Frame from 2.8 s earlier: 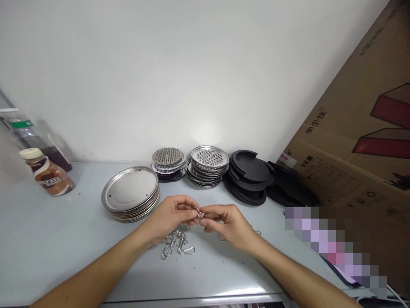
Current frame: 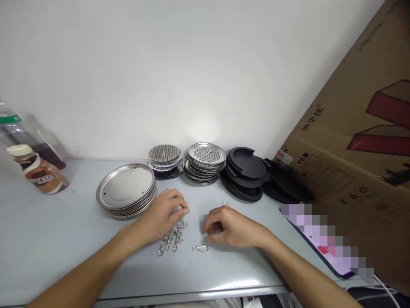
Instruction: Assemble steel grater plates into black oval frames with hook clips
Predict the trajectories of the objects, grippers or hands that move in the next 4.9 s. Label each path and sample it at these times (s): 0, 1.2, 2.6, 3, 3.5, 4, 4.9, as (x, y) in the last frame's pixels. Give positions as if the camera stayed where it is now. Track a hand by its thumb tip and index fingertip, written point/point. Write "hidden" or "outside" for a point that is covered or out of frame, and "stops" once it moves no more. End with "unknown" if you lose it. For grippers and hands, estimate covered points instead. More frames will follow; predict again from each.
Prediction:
left hand: (190, 213)/(190, 217) (197, 209)/(194, 210) (195, 214)/(197, 215) (195, 207)/(196, 204) (196, 214)/(197, 212) (199, 215)/(203, 207) (196, 205)/(195, 209)
right hand: (208, 241)/(204, 236) (197, 217)/(191, 216) (197, 221)/(191, 217) (200, 212)/(195, 212) (204, 206)/(203, 204) (201, 219)/(194, 203) (202, 211)/(196, 208)

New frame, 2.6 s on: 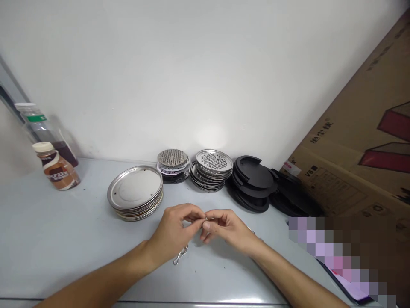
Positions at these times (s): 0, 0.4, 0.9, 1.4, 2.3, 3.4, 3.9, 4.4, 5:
steel hook clip with ring: (206, 219) (203, 214) (206, 219) (209, 217) (204, 214) (205, 216) (201, 209) (244, 230) hidden
left hand: (202, 220)/(205, 221) (203, 212)/(204, 210) (204, 219)/(205, 218) (207, 221)/(211, 213) (205, 210)/(203, 214) (204, 224)/(207, 227) (211, 232)/(216, 235) (230, 231)/(235, 232) (184, 246)/(189, 241)
right hand: (205, 226)/(198, 223) (207, 218)/(202, 218) (212, 213)/(211, 211) (210, 225)/(202, 209) (209, 218)/(203, 213) (209, 216)/(203, 212) (207, 208)/(201, 210) (248, 230)/(246, 230) (202, 233)/(201, 239)

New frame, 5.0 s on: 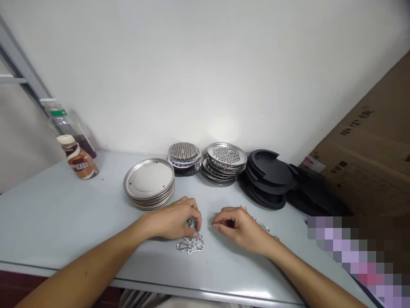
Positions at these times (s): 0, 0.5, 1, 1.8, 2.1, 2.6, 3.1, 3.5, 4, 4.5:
steel hook clip with ring: (192, 223) (193, 216) (191, 218) (200, 214) (216, 214) (215, 206) (218, 206) (222, 214) hidden hidden
left hand: (197, 238)/(201, 233) (200, 225)/(204, 219) (199, 238)/(199, 221) (208, 217)/(207, 218) (221, 210)/(216, 211) (216, 209)/(215, 204) (215, 210)/(221, 207) (218, 211)/(225, 211) (205, 209)/(209, 211) (205, 238)/(204, 230)
right hand: (215, 226)/(213, 232) (217, 231)/(201, 232) (224, 226)/(206, 224) (232, 225)/(226, 221) (211, 225)/(205, 204) (224, 213)/(212, 204) (223, 209)/(213, 203) (224, 216)/(218, 209) (226, 243)/(215, 250) (230, 239)/(213, 239)

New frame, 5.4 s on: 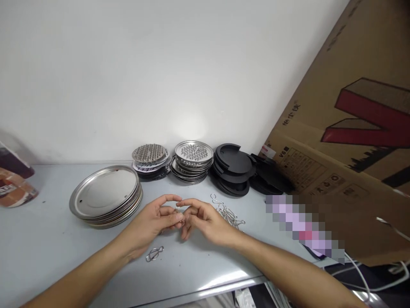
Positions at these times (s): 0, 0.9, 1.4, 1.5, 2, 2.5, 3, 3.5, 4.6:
steel hook clip with ring: (179, 212) (184, 211) (184, 214) (185, 213) (183, 212) (185, 212) (185, 210) (194, 198) hidden
left hand: (183, 213)/(183, 201) (182, 208)/(184, 207) (185, 217)/(186, 210) (184, 216)/(184, 211) (185, 214)/(182, 212) (180, 214)/(184, 212) (179, 215)/(185, 211) (182, 209)/(184, 208) (172, 218)/(178, 219)
right hand: (184, 214)/(177, 207) (186, 213)/(188, 212) (187, 214)/(184, 214) (188, 214)/(184, 213) (188, 214)/(187, 211) (189, 215)/(180, 211) (193, 215)/(183, 210) (202, 201)/(196, 201) (186, 218)/(182, 214)

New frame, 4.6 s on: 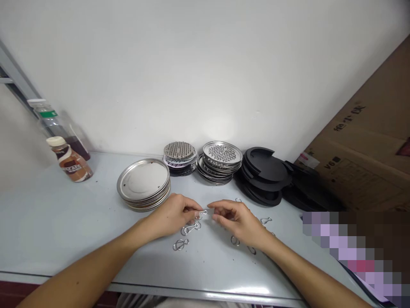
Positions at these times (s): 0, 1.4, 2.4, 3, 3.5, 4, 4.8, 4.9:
steel hook clip with ring: (201, 213) (212, 208) (247, 216) hidden hidden hidden hidden hidden
steel hook clip with ring: (188, 228) hidden hidden (204, 220) (209, 212) (211, 208) (237, 206) (245, 212)
left hand: (199, 214)/(205, 216) (214, 214)/(218, 212) (227, 216)/(235, 218) (205, 225)/(201, 227) (208, 210)/(211, 208) (208, 212)/(212, 207) (210, 215)/(214, 217) (214, 217)/(218, 219)
right hand: (213, 216)/(208, 211) (225, 215)/(217, 203) (253, 218)/(250, 222) (210, 224)/(205, 217) (214, 213)/(212, 213) (220, 213)/(212, 207) (241, 206)/(237, 214) (252, 212)/(250, 221)

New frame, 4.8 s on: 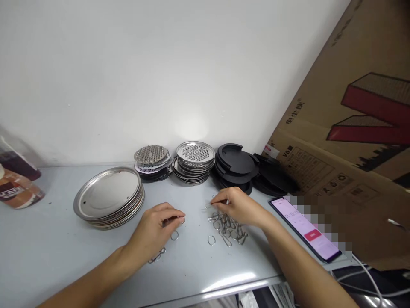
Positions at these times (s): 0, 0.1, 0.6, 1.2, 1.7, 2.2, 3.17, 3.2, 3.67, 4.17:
pile of steel hook clips and rings: (228, 227) (228, 227) (228, 227) (228, 227) (228, 227) (228, 227) (228, 227) (228, 227) (248, 229) (260, 230)
steel hook clip with ring: (211, 204) (219, 208) hidden hidden hidden hidden hidden hidden hidden hidden
steel hook clip with ring: (158, 256) (158, 255) (159, 254) (179, 224) (178, 222) (179, 229) (257, 208) (258, 208) hidden hidden
left hand: (185, 218)/(189, 219) (189, 220)/(194, 220) (155, 265)/(158, 248) (183, 232)/(184, 226) (180, 210)/(182, 227) (184, 214)/(174, 235) (216, 252)/(215, 200) (219, 252)/(218, 199) (258, 259)/(246, 206) (275, 250)/(260, 211)
right hand: (214, 204)/(212, 211) (225, 207)/(224, 216) (202, 215)/(199, 219) (185, 228)/(178, 225) (185, 225)/(180, 211) (180, 223)/(175, 217) (261, 209)/(258, 213) (262, 209)/(258, 213) (260, 213)/(254, 204) (262, 210)/(257, 201)

